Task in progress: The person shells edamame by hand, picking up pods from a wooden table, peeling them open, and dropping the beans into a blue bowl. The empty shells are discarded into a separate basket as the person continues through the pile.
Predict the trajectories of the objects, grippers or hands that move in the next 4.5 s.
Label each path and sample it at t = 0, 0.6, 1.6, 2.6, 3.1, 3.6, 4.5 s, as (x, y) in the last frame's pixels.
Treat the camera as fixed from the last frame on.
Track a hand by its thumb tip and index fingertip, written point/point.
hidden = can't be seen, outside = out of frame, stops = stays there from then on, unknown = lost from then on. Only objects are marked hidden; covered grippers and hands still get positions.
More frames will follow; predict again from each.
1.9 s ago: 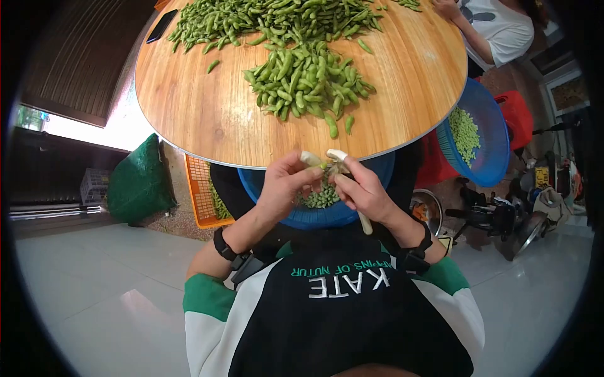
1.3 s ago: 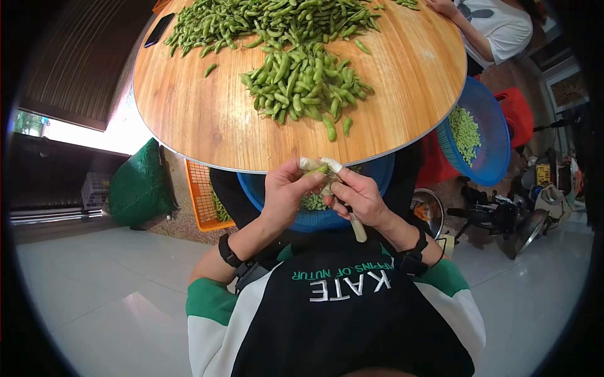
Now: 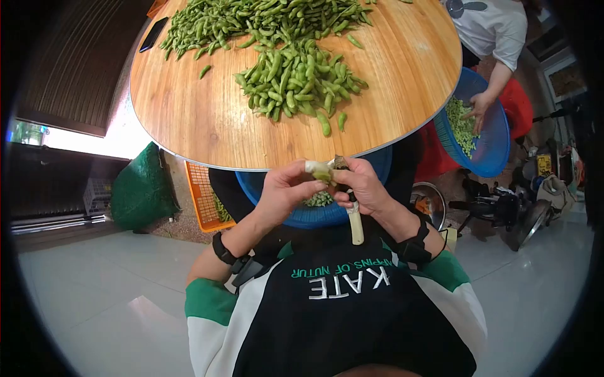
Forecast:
left hand: (319, 186)/(323, 170) (315, 177)/(319, 175) (313, 176)/(316, 171) (314, 171)/(316, 167) (317, 182)/(318, 178) (314, 180)/(313, 173) (311, 176)/(311, 170)
right hand: (333, 171)/(327, 174) (337, 183)/(324, 161) (330, 181)/(314, 169) (328, 186)/(321, 172) (332, 182)/(330, 172) (335, 186)/(323, 166) (326, 190)/(314, 164)

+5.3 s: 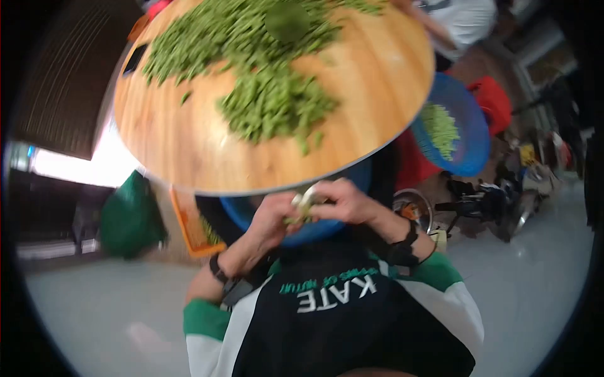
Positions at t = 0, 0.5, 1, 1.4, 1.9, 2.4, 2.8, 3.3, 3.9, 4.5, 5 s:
small knife with cream handle: hidden hidden (340, 223) (350, 211) (329, 203) (318, 213) (321, 215) (329, 219) (334, 219) hidden hidden
green edamame pod: hidden hidden hidden hidden (245, 135) (278, 171) (283, 171) (293, 178) (293, 178) (302, 195) hidden
left hand: (297, 213)/(304, 210) (303, 221)/(304, 217) (212, 196)/(209, 187) (269, 126)/(260, 120) (245, 144)/(241, 131) (270, 182)/(277, 180) (276, 182)/(277, 184) (281, 185)/(289, 188) (292, 187)/(288, 198) (301, 206)/(293, 208) (229, 190)/(230, 180)
right hand: (312, 213)/(307, 207) (308, 213)/(310, 203) (314, 202)/(306, 201) (333, 188)/(320, 176) (312, 166)/(299, 154) (297, 184)/(279, 165) (299, 187)/(279, 173) (308, 198)/(287, 185) (304, 193)/(298, 178) (308, 197)/(307, 184) (311, 208)/(301, 197)

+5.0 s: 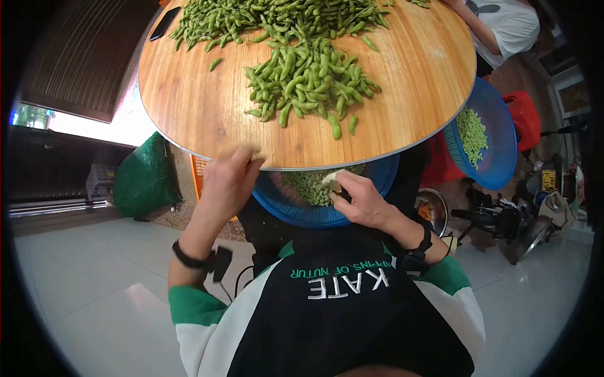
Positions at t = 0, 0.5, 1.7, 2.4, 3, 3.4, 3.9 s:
small knife with cream handle: hidden (362, 200) (359, 211) (355, 175) (372, 193) (382, 204) (374, 206)
green edamame pod: (284, 114) hidden (332, 153) (330, 162) hidden hidden hidden
green edamame pod: (335, 126) (335, 126) (335, 126) (335, 126) (335, 126) (341, 137) (348, 152)
left hand: (253, 166)/(254, 155) (298, 121)/(299, 111) (322, 165)/(320, 158) (324, 173)/(316, 180) (247, 204)/(252, 192) (328, 128)/(342, 118) (340, 159)/(345, 157)
right hand: (336, 196)/(327, 183) (344, 170)/(335, 146) (347, 168)/(329, 157) (333, 170)/(340, 146) (326, 210)/(331, 195) (368, 175)/(357, 158) (365, 167)/(348, 149)

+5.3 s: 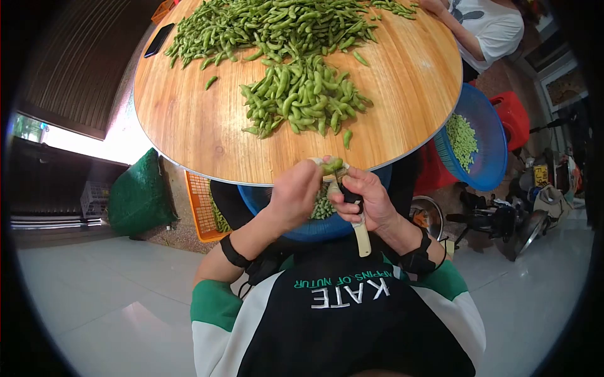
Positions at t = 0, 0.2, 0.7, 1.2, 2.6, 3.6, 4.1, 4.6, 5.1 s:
small knife with cream handle: (359, 221) (360, 218) (362, 223) (361, 225) hidden (359, 218) (360, 222) (356, 225) (353, 191)
green edamame pod: (331, 167) (333, 178) (333, 179) (329, 180) hidden hidden hidden hidden hidden
green edamame pod: hidden hidden hidden hidden hidden (326, 167) (327, 175) (327, 170) (332, 180)
left hand: (323, 175)/(321, 169) (324, 174)/(328, 175) (325, 185)/(328, 185) (319, 181)/(324, 179) (290, 116)/(281, 109) (317, 180)/(323, 174) (313, 178)/(324, 178) (320, 187)/(321, 176) (325, 194)/(319, 196)
right hand: (348, 176)/(329, 165) (342, 192)/(328, 172) (344, 192)/(328, 172) (339, 194)/(327, 170) (336, 204)/(326, 185) (343, 182)/(321, 164) (342, 185)/(323, 178) (343, 184)/(323, 175) (334, 188)/(339, 162)

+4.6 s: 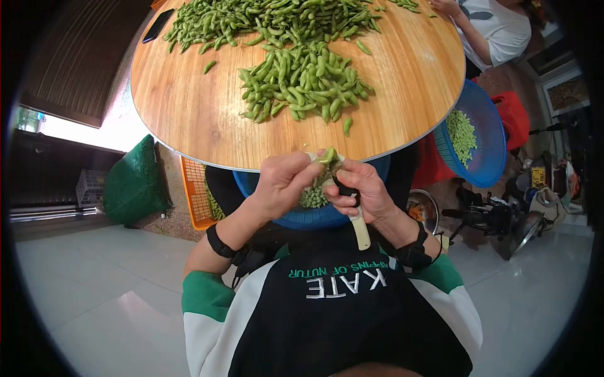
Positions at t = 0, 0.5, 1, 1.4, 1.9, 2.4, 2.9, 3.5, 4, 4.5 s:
small knife with cream handle: (356, 215) (353, 179) hidden hidden hidden (354, 201) (346, 206) (348, 208) (354, 210) (354, 209)
green edamame pod: (327, 156) (332, 167) (329, 180) (323, 199) hidden hidden hidden hidden hidden hidden
green edamame pod: (248, 115) (248, 115) (248, 115) (248, 115) (246, 119) (244, 122) (312, 157) (316, 157) (319, 160) (323, 167)
left hand: (319, 174)/(321, 162) (324, 182)/(318, 184) (321, 192)/(317, 190) (312, 209)/(307, 208) (240, 133)/(241, 129) (237, 125)/(233, 127) (305, 157)/(308, 155) (311, 160)/(313, 157) (310, 163)/(313, 154) (314, 162)/(318, 159)
right hand: (343, 172)/(323, 161) (334, 176)/(340, 149) (333, 183)/(334, 159) (333, 192)/(331, 179) (322, 195)/(318, 181) (331, 173)/(322, 152) (321, 172)/(304, 150) (328, 175)/(313, 150) (332, 180)/(314, 155) (334, 180)/(318, 159)

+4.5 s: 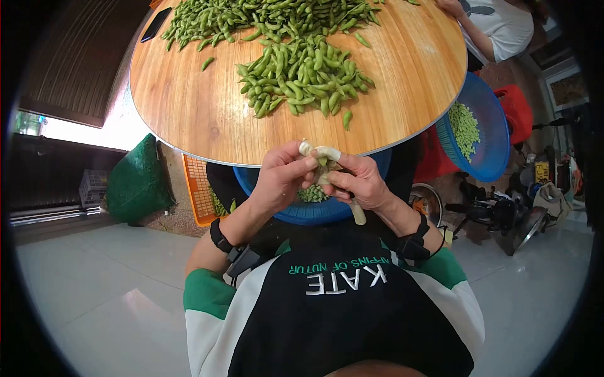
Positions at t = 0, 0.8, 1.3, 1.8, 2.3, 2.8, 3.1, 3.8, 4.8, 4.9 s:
small knife with cream handle: (354, 204) (354, 200) (354, 199) (364, 199) (372, 200) (353, 209) (343, 211) (337, 178) (356, 199) (355, 198)
green edamame pod: (322, 161) (280, 187) (321, 170) hidden hidden hidden hidden hidden hidden hidden
short green edamame pod: (347, 119) (347, 119) (347, 119) (347, 119) (347, 124) (327, 156) (315, 157) (319, 168) hidden hidden
left hand: (312, 156)/(317, 154) (269, 187)/(270, 183) (316, 170)/(316, 170) (267, 171)/(265, 162) (344, 124)/(339, 116) (318, 159)/(321, 160) (307, 163)/(310, 161) (310, 163)/(314, 165) (263, 88)/(260, 81) (256, 95)/(256, 88)
right hand: (332, 175)/(317, 153) (330, 185)/(326, 175) (328, 173)/(328, 168) (328, 191)/(323, 181) (349, 176)/(342, 169) (336, 175)/(323, 151) (325, 176)/(312, 154) (322, 180)/(314, 155) (336, 172)/(325, 157) (336, 170)/(323, 154)

